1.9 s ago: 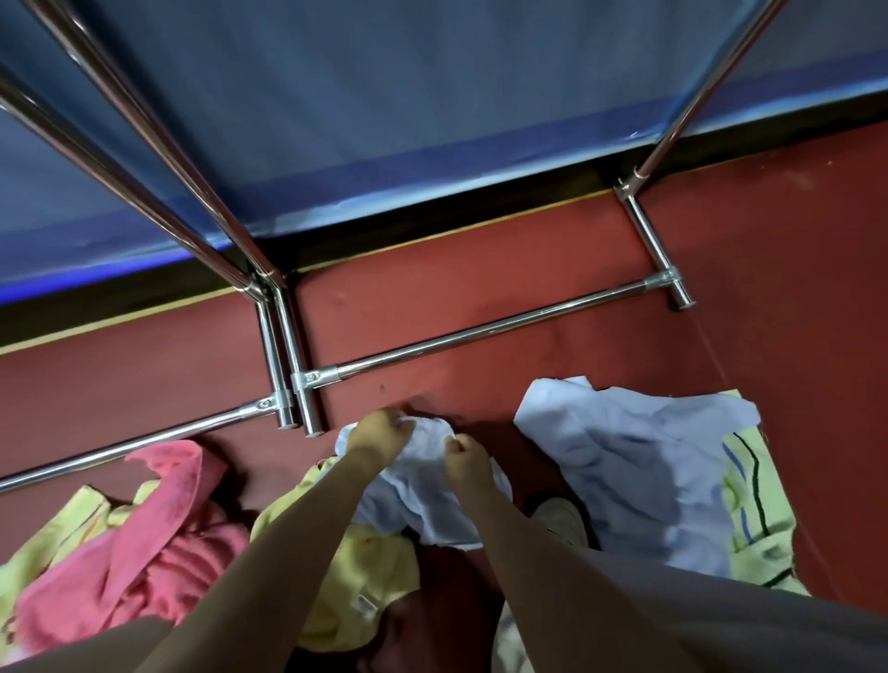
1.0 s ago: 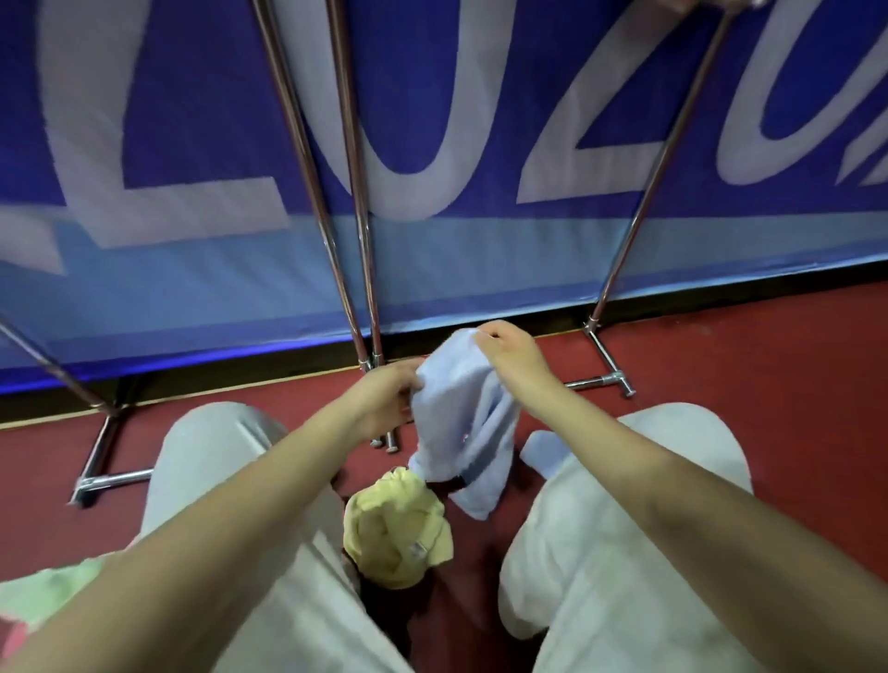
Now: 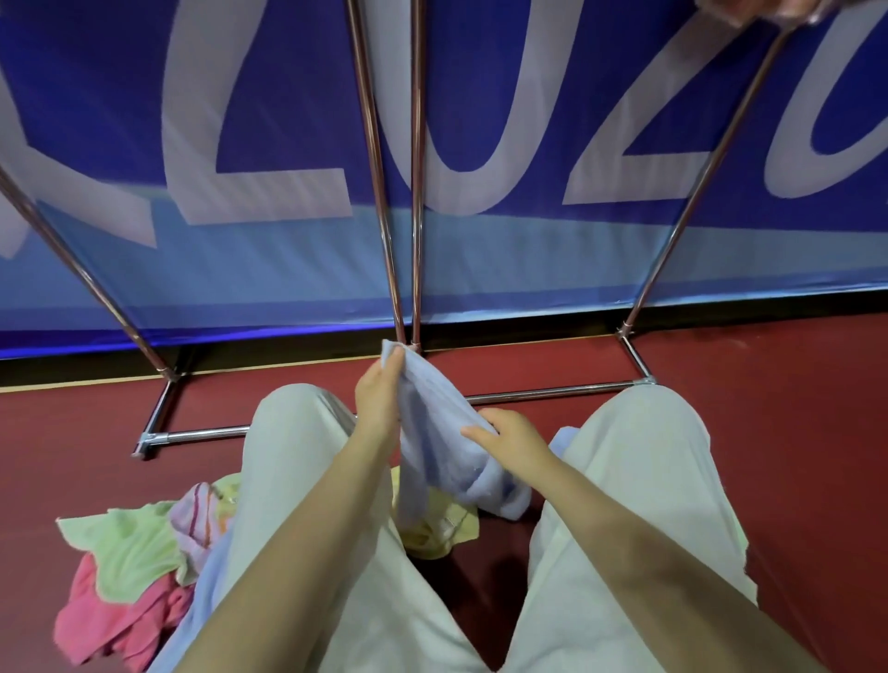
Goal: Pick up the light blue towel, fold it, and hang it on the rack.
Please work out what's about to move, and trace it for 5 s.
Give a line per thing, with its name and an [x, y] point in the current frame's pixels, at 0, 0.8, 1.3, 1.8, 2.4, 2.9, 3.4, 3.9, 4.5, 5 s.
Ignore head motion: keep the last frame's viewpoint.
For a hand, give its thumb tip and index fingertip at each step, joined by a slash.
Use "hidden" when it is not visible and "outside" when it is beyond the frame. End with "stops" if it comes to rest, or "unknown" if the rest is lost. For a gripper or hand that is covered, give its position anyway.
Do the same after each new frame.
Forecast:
light blue towel: [444, 441] [446, 445] [488, 477] [476, 472] [444, 461] [485, 447] [471, 459] [477, 469] [443, 452] [474, 467]
left hand: [399, 349]/[409, 355] [341, 370]/[351, 374] [484, 406]/[480, 418] [460, 388]/[449, 407] [346, 368]/[354, 380] [393, 387]/[406, 400] [423, 380]/[440, 377] [477, 408]/[453, 426] [350, 363]/[355, 369] [435, 391]/[455, 393]
right hand: [464, 428]/[488, 442] [504, 399]/[500, 408] [492, 391]/[485, 393] [481, 404]/[475, 408] [474, 441]/[492, 453] [504, 397]/[498, 409] [489, 397]/[480, 401] [493, 398]/[485, 406] [477, 413]/[481, 428] [485, 407]/[476, 413]

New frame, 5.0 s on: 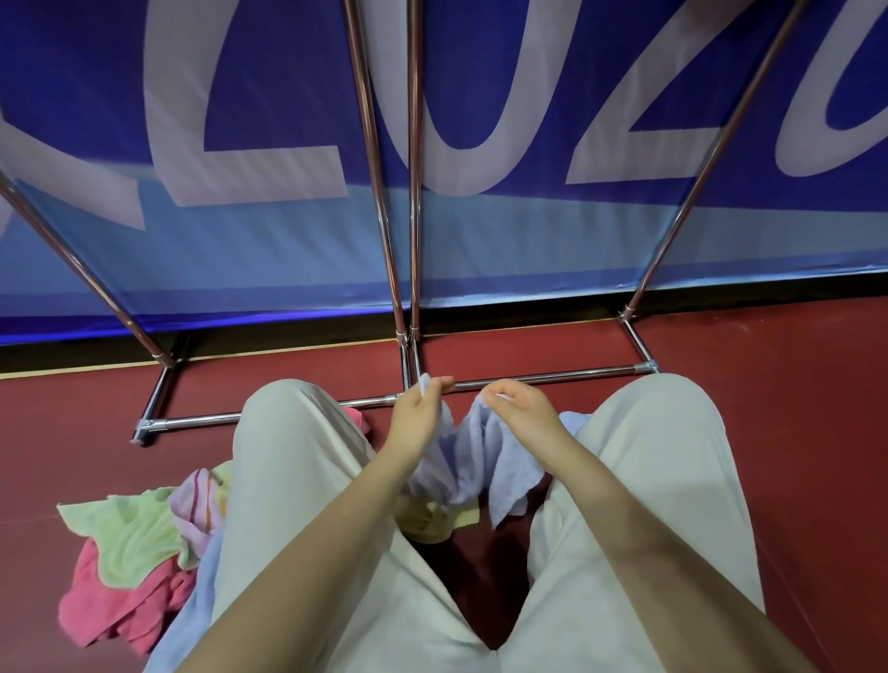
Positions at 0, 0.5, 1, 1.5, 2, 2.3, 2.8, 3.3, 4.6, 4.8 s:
light blue towel: [475, 455] [483, 459] [440, 431] [456, 448] [453, 454] [470, 450] [484, 460] [480, 460] [407, 435] [401, 436]
left hand: [435, 379]/[455, 380] [475, 394]/[472, 421] [405, 368]/[418, 385] [395, 366]/[404, 390] [425, 374]/[432, 383] [449, 377]/[465, 386] [464, 384]/[483, 394] [466, 386]/[482, 395] [302, 348]/[315, 351] [295, 354]/[307, 362]
right hand: [486, 394]/[477, 401] [503, 386]/[493, 391] [494, 387]/[502, 405] [516, 380]/[500, 377] [488, 389]/[483, 392] [470, 398]/[472, 404] [477, 379]/[481, 387] [476, 382]/[478, 389] [477, 437]/[481, 444] [476, 437]/[483, 423]

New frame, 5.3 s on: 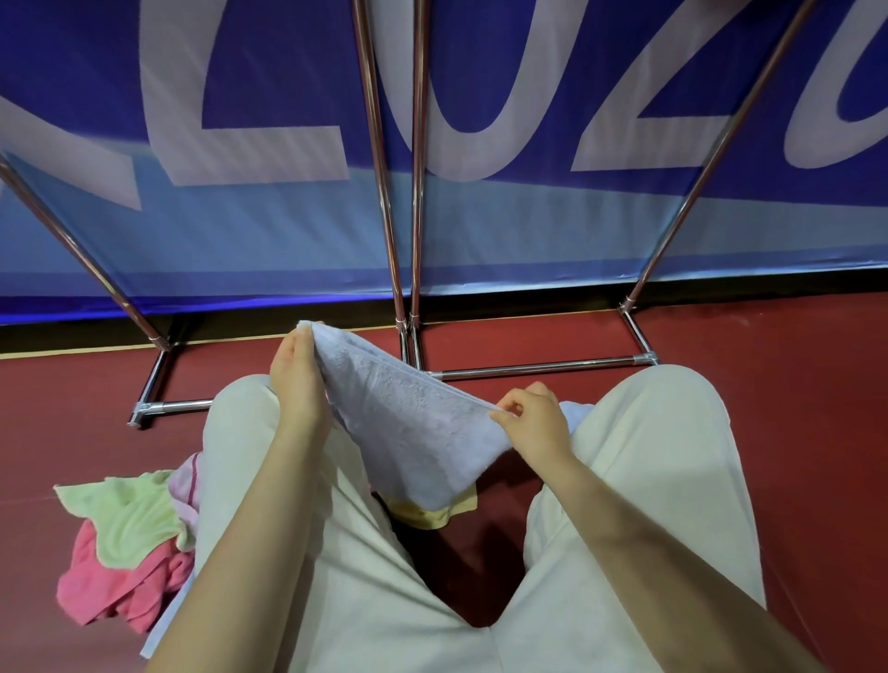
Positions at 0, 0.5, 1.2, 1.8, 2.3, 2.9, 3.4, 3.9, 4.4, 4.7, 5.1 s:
light blue towel: [409, 420] [430, 415] [472, 396] [464, 435] [462, 416] [465, 434] [484, 450] [475, 446] [437, 427] [432, 431] [430, 415]
left hand: [309, 328]/[328, 326] [301, 327]/[323, 328] [328, 334]/[347, 340] [386, 357]/[399, 364] [437, 362]/[450, 366] [443, 364]/[452, 373] [481, 383]/[498, 390] [471, 364]/[471, 391] [418, 350]/[433, 361] [415, 353]/[430, 360] [400, 345]/[415, 352]
right hand: [495, 412]/[500, 416] [525, 372]/[522, 376] [562, 334]/[560, 335] [545, 364]/[535, 343] [497, 373]/[480, 364] [478, 379]/[462, 375] [479, 372]/[485, 384] [476, 376]/[481, 382] [467, 423]/[487, 424] [459, 431]/[469, 430] [479, 401]/[501, 408]

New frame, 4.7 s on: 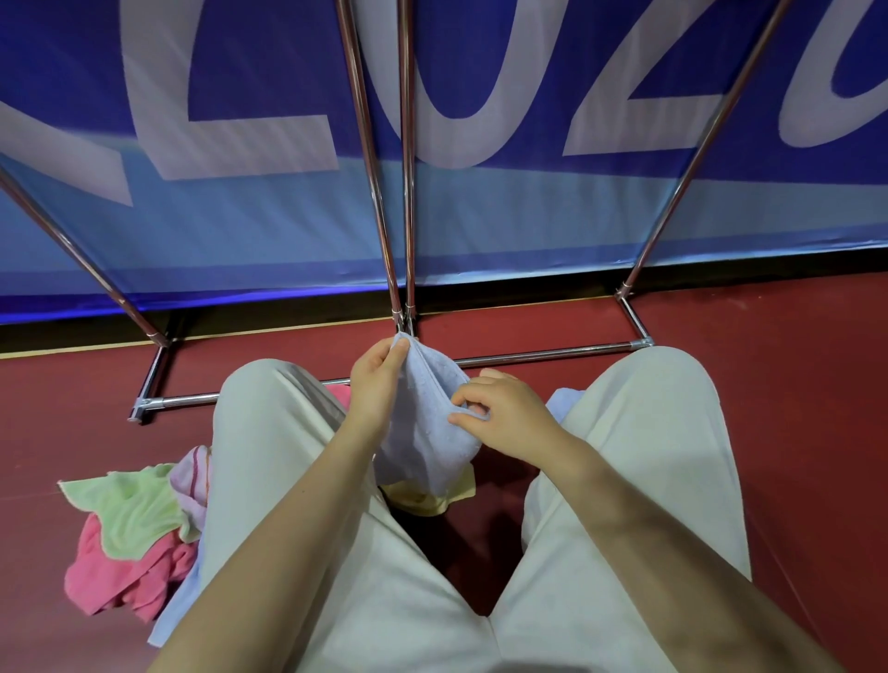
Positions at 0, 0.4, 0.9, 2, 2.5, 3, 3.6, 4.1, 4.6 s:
light blue towel: [423, 416] [422, 401] [428, 398] [468, 400] [457, 397] [462, 408] [480, 409] [492, 244] [555, 8]
left hand: [405, 340]/[420, 346] [390, 332]/[405, 338] [396, 330]/[412, 331] [425, 340]/[441, 346] [439, 338]/[459, 335] [431, 336]/[449, 344] [467, 340]/[482, 339] [492, 131]/[504, 137] outside
right hand: [450, 416]/[460, 415] [470, 386]/[492, 393] [485, 380]/[486, 386] [502, 346]/[512, 367] [460, 345]/[458, 346] [456, 342]/[484, 308] [501, 323]/[485, 338] [493, 274]/[488, 264] [572, 69]/[563, 74]

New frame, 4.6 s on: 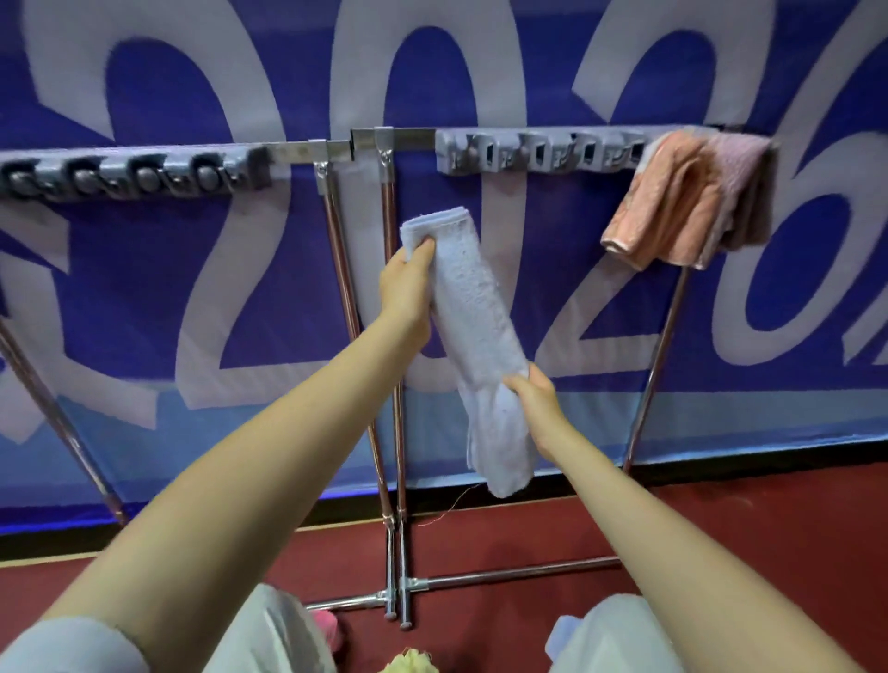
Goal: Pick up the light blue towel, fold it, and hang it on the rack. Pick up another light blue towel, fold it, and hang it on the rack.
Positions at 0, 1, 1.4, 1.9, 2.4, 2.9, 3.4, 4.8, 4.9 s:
light blue towel: [480, 347] [576, 121] [609, 184] [605, 183] [610, 198] [616, 211] [615, 213] hidden hidden
left hand: [433, 243]/[443, 245] [524, 25]/[537, 30] [530, 153]/[533, 124] [536, 179]/[508, 147] [553, 219]/[553, 215] [583, 244]/[579, 242] [589, 220]/[594, 205] [605, 556]/[606, 570] [592, 574]/[592, 585]
right hand: [502, 375]/[498, 373] [597, 128]/[585, 134] [616, 157]/[621, 161] [612, 141]/[621, 149] [609, 146]/[624, 145] [618, 137]/[611, 145] [636, 134]/[625, 131] [648, 605]/[640, 614] [630, 617]/[624, 633]

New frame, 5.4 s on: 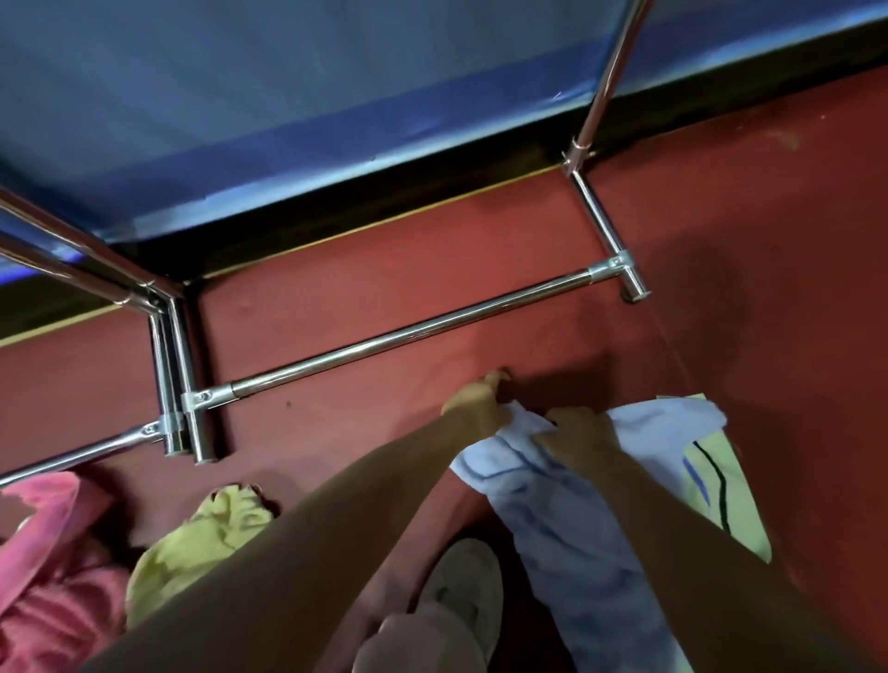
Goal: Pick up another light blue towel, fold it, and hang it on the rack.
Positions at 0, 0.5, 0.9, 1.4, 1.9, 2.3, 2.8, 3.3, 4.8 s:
light blue towel: [590, 527] [497, 531] hidden hidden hidden hidden hidden hidden hidden
left hand: [502, 407]/[501, 383] [345, 350]/[321, 375] unknown
right hand: [536, 423]/[547, 421] [439, 347]/[453, 380] unknown

